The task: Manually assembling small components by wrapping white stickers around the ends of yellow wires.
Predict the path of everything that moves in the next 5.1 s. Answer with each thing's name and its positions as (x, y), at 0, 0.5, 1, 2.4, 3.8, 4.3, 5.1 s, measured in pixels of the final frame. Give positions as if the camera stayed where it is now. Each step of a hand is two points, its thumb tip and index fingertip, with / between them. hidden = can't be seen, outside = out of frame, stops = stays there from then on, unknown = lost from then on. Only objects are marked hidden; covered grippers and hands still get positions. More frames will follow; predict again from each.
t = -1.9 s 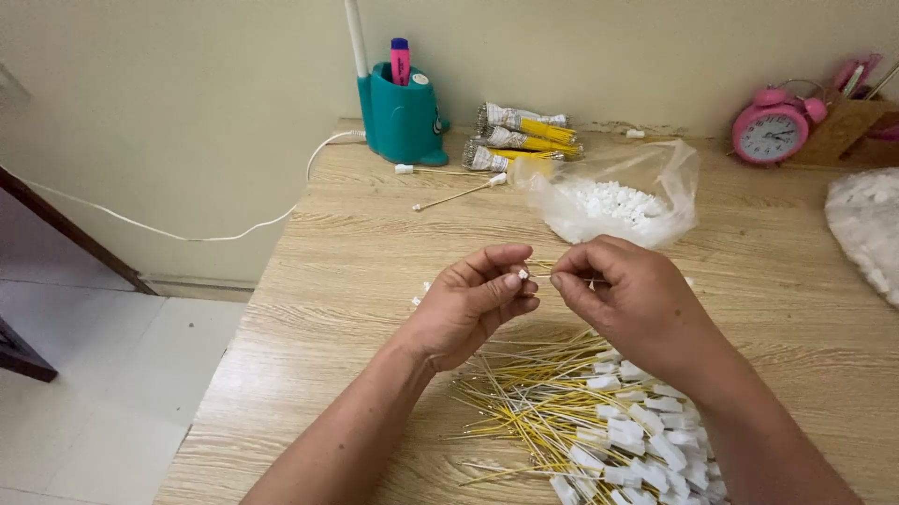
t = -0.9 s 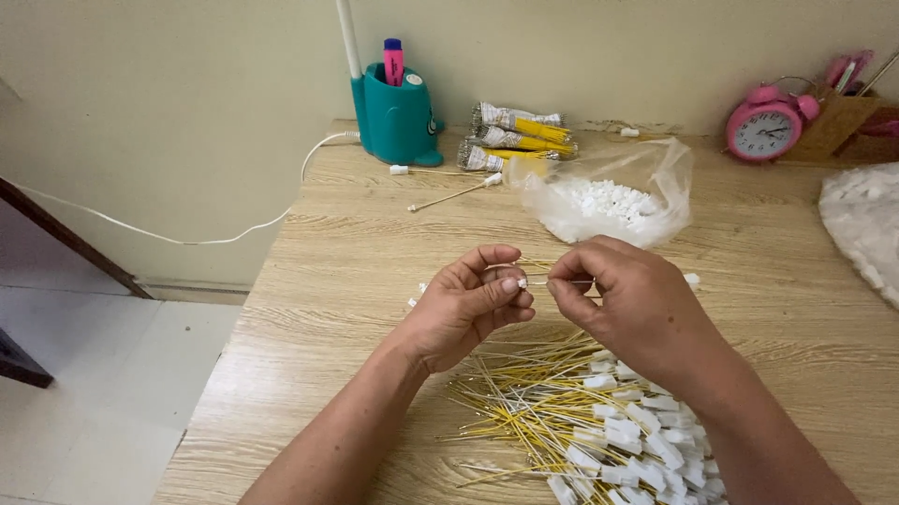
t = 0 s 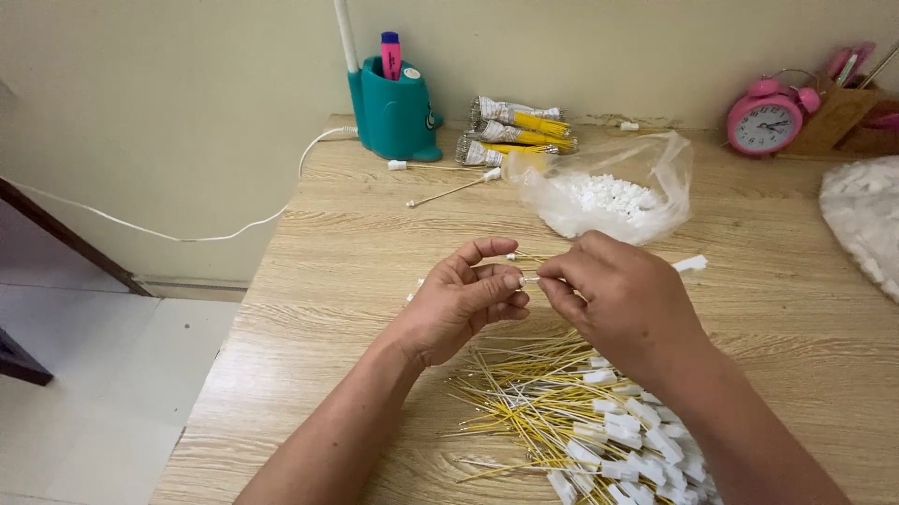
small white connector: (521, 281) (525, 281) (524, 278) (517, 270) (507, 253) (525, 267) (527, 275)
left hand: (513, 282)/(511, 249) (516, 283)/(515, 252) (514, 280)/(514, 251) (509, 270)/(507, 240) (499, 256)/(496, 226) (516, 269)/(514, 235) (518, 275)/(515, 238)

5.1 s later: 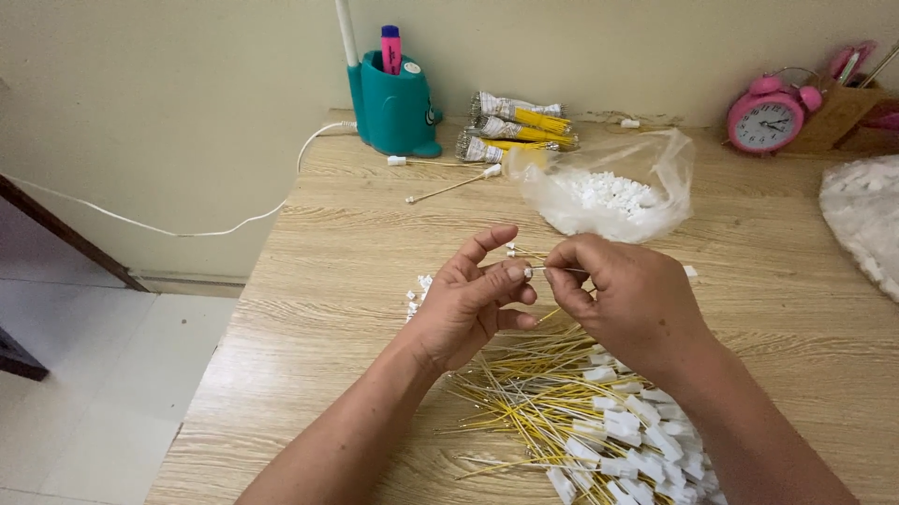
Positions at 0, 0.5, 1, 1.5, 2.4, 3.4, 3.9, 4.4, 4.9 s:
yellow and white wire pair with white plug: (582, 272) (578, 276) (570, 278) (570, 280) (627, 291) (632, 295) (633, 290) (647, 280) (643, 283)
small white connector: (528, 272) (529, 276) (530, 277) (534, 278) (585, 278) (588, 283) (589, 280) stops
left hand: (519, 272)/(516, 234) (518, 277)/(515, 238) (518, 278)/(516, 242) (523, 278)/(517, 243) (577, 275)/(571, 238) (582, 283)/(574, 239) (579, 280)/(572, 235) stops
right hand: (561, 273)/(552, 272) (560, 270)/(550, 273) (553, 272)/(550, 278) (555, 272)/(554, 278) (608, 280)/(601, 282) (610, 282)/(604, 285) (614, 279)/(608, 280) (628, 271)/(617, 271) (618, 277)/(616, 274)

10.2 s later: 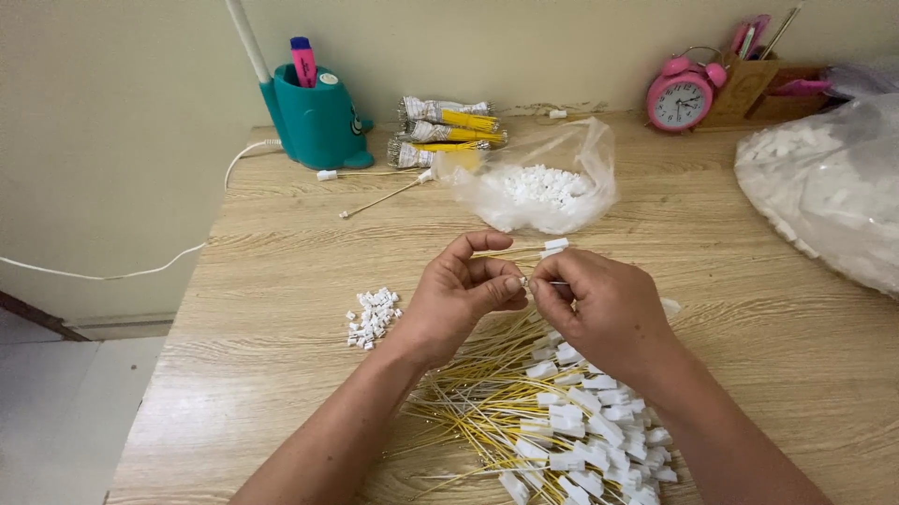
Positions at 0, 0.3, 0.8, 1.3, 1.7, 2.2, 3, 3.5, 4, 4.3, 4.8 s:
yellow and white wire pair with white plug: (565, 283) (564, 283) (573, 275) (570, 273) (572, 273) (571, 277) (563, 286) (569, 280) (499, 253) (500, 251) (496, 246)
small white connector: (524, 281) (521, 277) (515, 262) (521, 269) (522, 272) (525, 278) (525, 282) (528, 276) hidden hidden hidden
left hand: (517, 282)/(509, 243) (515, 279)/(505, 239) (509, 263)/(501, 229) (512, 270)/(509, 234) (514, 273)/(511, 238) (517, 277)/(511, 239) (517, 280)/(510, 242) (518, 273)/(507, 236) (342, 140)/(365, 100) (312, 112)/(321, 82) (337, 138)/(317, 92)
right hand: (536, 281)/(539, 287) (539, 279)/(539, 285) (546, 271)/(539, 275) (549, 266)/(546, 267) (549, 270)/(545, 270) (552, 275)/(549, 275) (538, 280)/(535, 283) (540, 274)/(536, 271) (559, 264)/(556, 251) stops

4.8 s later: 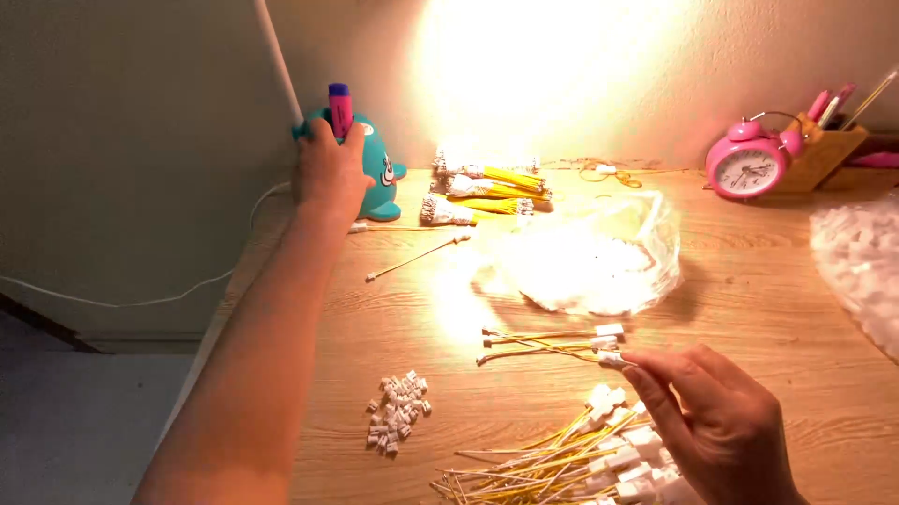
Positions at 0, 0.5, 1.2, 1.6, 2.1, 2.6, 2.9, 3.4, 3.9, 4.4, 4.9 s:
yellow and white wire pair with white plug: (553, 348) (552, 342) (564, 344) (557, 344) (554, 324) (558, 342) (558, 356) (550, 348) (554, 361) (555, 358) (546, 343)
small clear bag of white connectors: (590, 258) (590, 258) (590, 258) (590, 258) (590, 258) (590, 258) (579, 251) (697, 234) (733, 252) stops
small bunch of yellow wires with connectors: (551, 337) (551, 337) (551, 337) (551, 337) (551, 337) (551, 337) (551, 337) (551, 337) (553, 340) (547, 301) (553, 307)
left hand: (371, 184)/(354, 136) (509, 334)/(500, 270) (544, 352)/(548, 347) (505, 328)/(508, 329) (490, 312)/(494, 314) (502, 340)/(506, 342) (497, 337)/(502, 339) (485, 327)/(491, 331) (503, 344)/(507, 346) (493, 335)/(499, 338) (495, 331)/(501, 330)
right hand: (630, 378)/(627, 357) (606, 343)/(591, 340) (584, 334)/(570, 331) (609, 324)/(587, 322) (596, 347)/(585, 337) (617, 336)/(606, 343) (560, 299)/(555, 278) (653, 248)/(649, 237) (581, 353)/(573, 340) (577, 303)/(577, 297) (558, 371)/(541, 335)

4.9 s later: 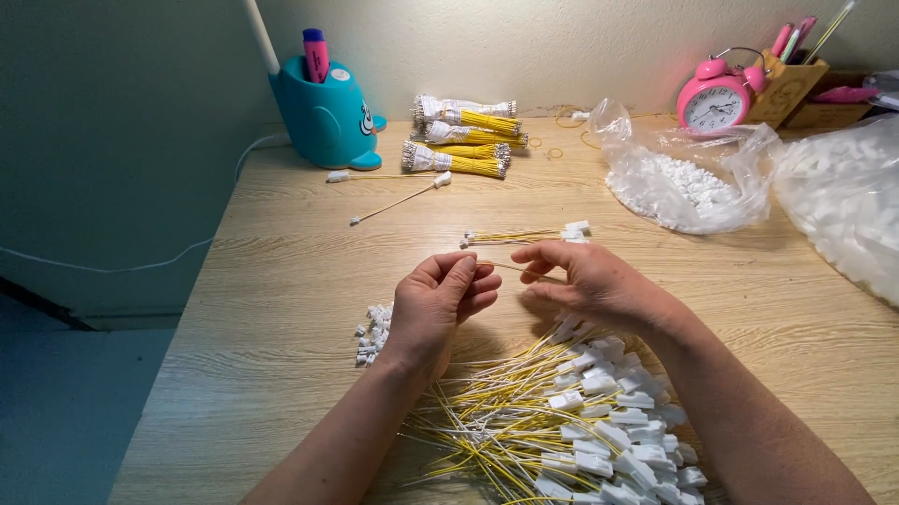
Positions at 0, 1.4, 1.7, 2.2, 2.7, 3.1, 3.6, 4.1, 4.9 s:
left hand: (469, 257)/(475, 258) (470, 259)/(480, 265) (465, 259)/(471, 261) (464, 257)/(475, 266) (466, 260)/(473, 266) (470, 259)/(474, 262) (491, 265)/(491, 263) (479, 254)/(479, 266) (474, 265)/(478, 253)
right hand: (529, 295)/(513, 265) (577, 260)/(564, 250) (579, 260)/(567, 252) (580, 256)/(570, 245) (582, 260)/(569, 248) (572, 266)/(561, 257) (498, 279)/(498, 279) (507, 264)/(498, 266) (505, 269)/(505, 277)

